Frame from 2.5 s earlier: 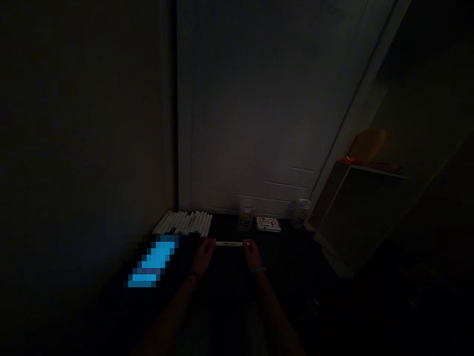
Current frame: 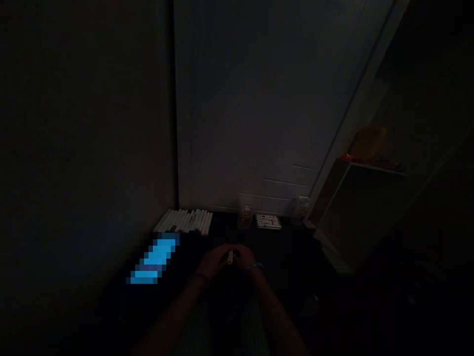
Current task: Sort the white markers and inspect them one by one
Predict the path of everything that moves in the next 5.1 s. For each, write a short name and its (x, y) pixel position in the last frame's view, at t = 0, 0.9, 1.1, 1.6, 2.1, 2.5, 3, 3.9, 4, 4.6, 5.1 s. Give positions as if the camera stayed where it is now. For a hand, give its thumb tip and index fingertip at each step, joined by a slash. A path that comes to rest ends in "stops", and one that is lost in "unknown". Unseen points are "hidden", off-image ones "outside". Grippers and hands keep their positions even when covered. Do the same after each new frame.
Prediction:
white marker: (230, 257) (225, 254) (227, 250) (235, 246) (240, 240) (241, 240) (236, 248) (237, 251) (237, 248) (235, 249) (232, 252)
right hand: (233, 255)/(229, 249) (233, 252)/(231, 246) (236, 248)/(235, 242) (247, 243)/(244, 238) (242, 243)/(240, 236) (239, 244)/(235, 239) (232, 251)/(229, 246) (231, 253)/(229, 246) (232, 252)/(229, 244) (231, 252)/(228, 247) (229, 256)/(226, 246)

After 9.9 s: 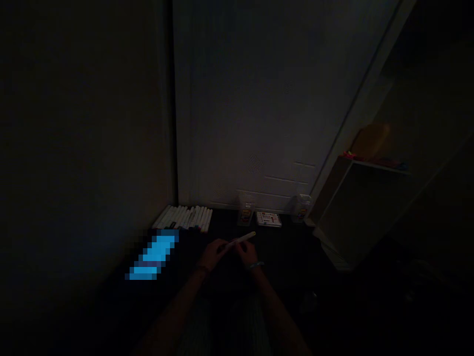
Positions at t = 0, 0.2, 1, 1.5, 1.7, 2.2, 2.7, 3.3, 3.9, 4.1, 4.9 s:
left hand: (230, 248)/(231, 245) (230, 248)/(231, 245) (225, 241)/(225, 249) (224, 240)/(225, 244) (223, 239)/(224, 245) (220, 237)/(221, 243) (217, 237)/(221, 238) (217, 237)/(221, 235) (218, 238)/(221, 238) stops
right hand: (236, 243)/(234, 242) (240, 240)/(236, 246) (253, 235)/(251, 235) stops

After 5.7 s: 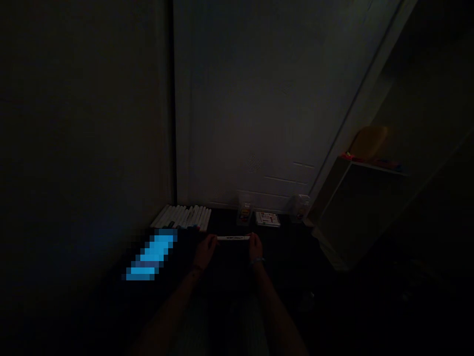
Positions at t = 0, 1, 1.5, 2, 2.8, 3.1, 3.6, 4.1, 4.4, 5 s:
right hand: (253, 235)/(247, 238) (254, 234)/(247, 237) (254, 235)/(247, 238) (252, 236)/(246, 237) (241, 239)/(240, 241) (244, 238)/(242, 241) stops

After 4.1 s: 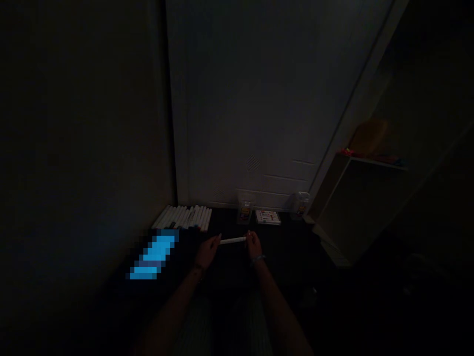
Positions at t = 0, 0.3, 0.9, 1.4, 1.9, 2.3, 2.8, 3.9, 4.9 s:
left hand: (221, 239)/(223, 242) (222, 239)/(223, 239) (218, 237)/(219, 237) (220, 237)/(221, 239) (215, 236)/(217, 234) (216, 236)/(217, 235) (216, 237)/(218, 236) (217, 238)/(218, 238) (220, 238)/(221, 240)

